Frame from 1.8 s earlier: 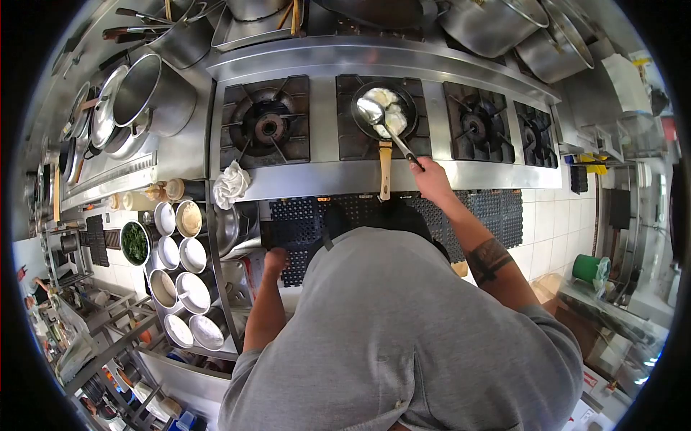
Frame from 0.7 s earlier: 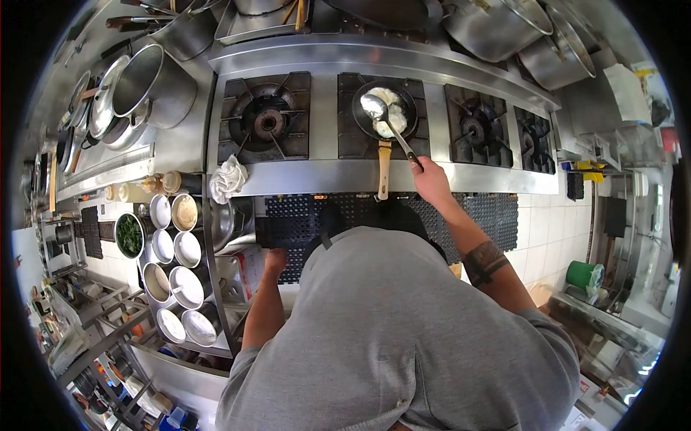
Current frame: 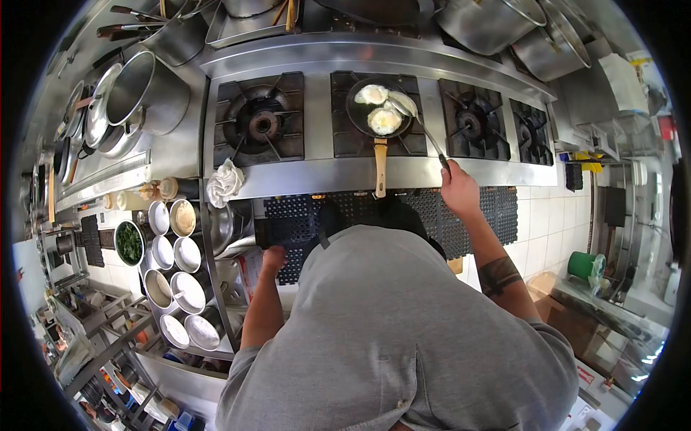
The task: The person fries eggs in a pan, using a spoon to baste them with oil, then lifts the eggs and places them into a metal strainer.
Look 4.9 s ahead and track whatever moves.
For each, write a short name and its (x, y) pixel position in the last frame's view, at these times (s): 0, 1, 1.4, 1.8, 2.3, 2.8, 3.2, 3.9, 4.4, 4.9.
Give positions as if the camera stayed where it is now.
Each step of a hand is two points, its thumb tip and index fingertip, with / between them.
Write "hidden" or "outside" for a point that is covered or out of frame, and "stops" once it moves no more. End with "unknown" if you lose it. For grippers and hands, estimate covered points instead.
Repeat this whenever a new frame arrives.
long metal spoon with black handle: (421, 125) (409, 136) (391, 124) (383, 139) (404, 106) (385, 128) (403, 139) (387, 131) (409, 133) (390, 123)
right hand: (444, 168)/(447, 162) (435, 170)/(436, 170) (419, 158)/(423, 156) (411, 164)/(407, 171) (423, 144)/(430, 141) (409, 160)/(413, 159) (430, 170)/(428, 173) (409, 160)/(411, 163) (435, 166)/(433, 168) (415, 153)/(419, 151)

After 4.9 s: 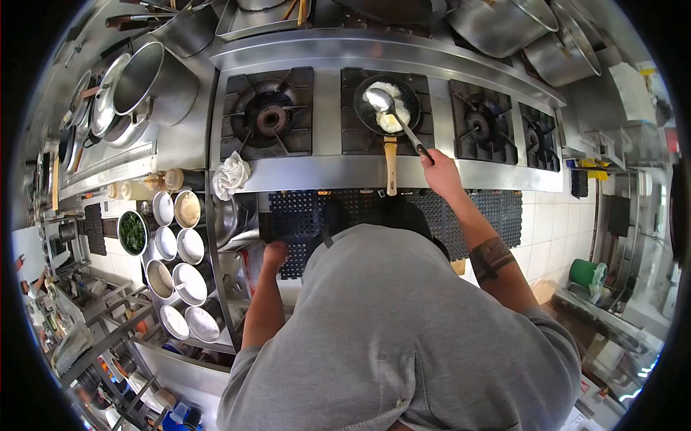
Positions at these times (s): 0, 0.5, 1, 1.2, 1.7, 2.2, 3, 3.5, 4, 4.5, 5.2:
long metal spoon with black handle: (399, 122) (404, 130) (408, 114) (401, 126) (404, 138) (400, 124) (410, 113) (400, 125) (413, 137) (400, 125) (430, 127)
left hand: (283, 242)/(286, 246) (289, 247)/(286, 249) (286, 244)/(287, 245) (289, 256)/(286, 256) (285, 240)/(288, 243) (286, 243)/(287, 246) (288, 245)/(286, 247) (289, 254)/(286, 256) (283, 237)/(286, 241) (283, 243)/(286, 248) (288, 250)/(287, 248)
right hand: (424, 153)/(427, 152) (429, 156)/(426, 164) (433, 149)/(438, 148) (425, 156)/(429, 155) (435, 166)/(431, 172) (428, 158)/(430, 158) (430, 144)/(435, 146) (424, 157)/(428, 157) (442, 169)/(440, 170) (427, 159)/(429, 156) (452, 169)/(456, 164)

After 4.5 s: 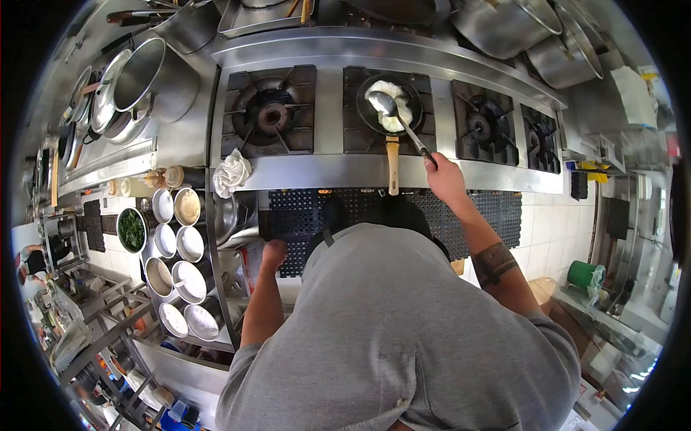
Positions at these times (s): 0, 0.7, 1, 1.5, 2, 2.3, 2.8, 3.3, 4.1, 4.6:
long metal spoon with black handle: (403, 125) (432, 128) (402, 124) (410, 143) (401, 126) (395, 133) (428, 124) (396, 136) (406, 122) (394, 139)
left hand: (283, 241)/(286, 246) (288, 248)/(287, 247) (284, 237)/(286, 235) (290, 256)/(288, 255) (284, 233)/(288, 237) (288, 251)/(285, 252) (289, 242)/(289, 244) (286, 249)/(284, 248) (289, 238)/(291, 241) (288, 242)/(288, 244)
right hand: (429, 159)/(432, 157) (454, 170)/(458, 165) (428, 161)/(431, 158) (439, 174)/(434, 178) (429, 161)/(431, 157) (420, 162)/(420, 165) (448, 168)/(453, 162) (420, 166)/(419, 171) (431, 157)/(436, 153) (420, 165)/(415, 171)

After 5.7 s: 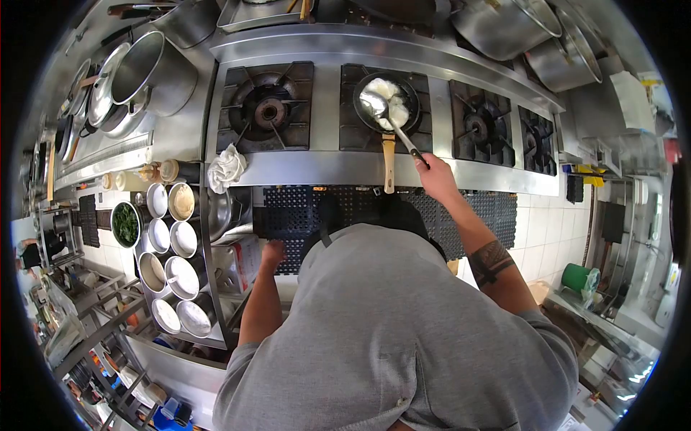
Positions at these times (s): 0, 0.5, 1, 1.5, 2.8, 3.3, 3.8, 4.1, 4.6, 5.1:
long metal spoon with black handle: (393, 126) (408, 119) (402, 116) (392, 139) (424, 99) (423, 94) (435, 98) (430, 96) (429, 103) (436, 99)
left hand: (283, 242)/(284, 244) (283, 241)/(283, 243) (283, 241)/(284, 244) (288, 239)/(286, 238) (365, 184)/(358, 180) (399, 167)/(400, 170) (385, 165)/(387, 172) (378, 161)/(380, 167) (367, 157)/(370, 164) (359, 154)/(362, 161)
right hand: (418, 158)/(421, 157) (427, 151)/(425, 160) (429, 150)/(433, 149) (420, 164)/(415, 173) (451, 134)/(456, 125) (453, 120)/(457, 118) (457, 130)/(460, 120) (443, 125)/(444, 121) (451, 120)/(454, 122) (465, 113)/(463, 121)

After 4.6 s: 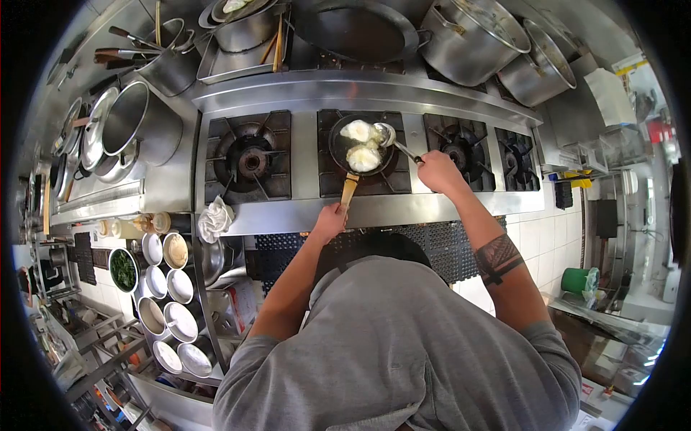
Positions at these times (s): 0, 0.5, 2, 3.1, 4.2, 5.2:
long metal spoon with black handle: (399, 147) (406, 142) (381, 172) (380, 164) (366, 167) (418, 141)
fried egg: (358, 131) (361, 130) (366, 135) (368, 135) (372, 136) (366, 135)
right hand: (422, 161)/(426, 162) (435, 153)/(434, 160) (413, 182)/(405, 175) (400, 170)/(394, 168) (389, 176)/(385, 177) (466, 155)/(456, 143)

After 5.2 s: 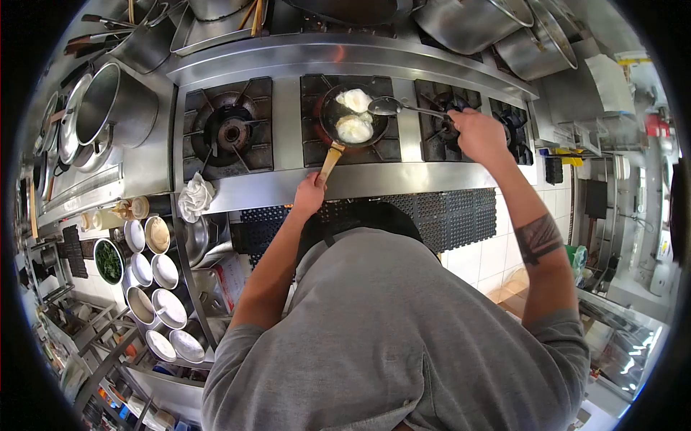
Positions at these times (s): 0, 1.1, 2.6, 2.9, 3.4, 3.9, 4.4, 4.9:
long metal spoon with black handle: (410, 108) (393, 85) (401, 110) (404, 131) (390, 131) (390, 119) (413, 133) (408, 138)
fried egg: (354, 128) (355, 129) (342, 117) (343, 118) (342, 119) (341, 119) (345, 120) (342, 126)
right hand: (464, 126)/(453, 112) (428, 51)/(425, 54) (448, 107)/(450, 109) (439, 133)/(447, 135) (418, 143)/(425, 147) (425, 132)/(426, 133) (446, 145)/(455, 145) (448, 160)/(452, 160)

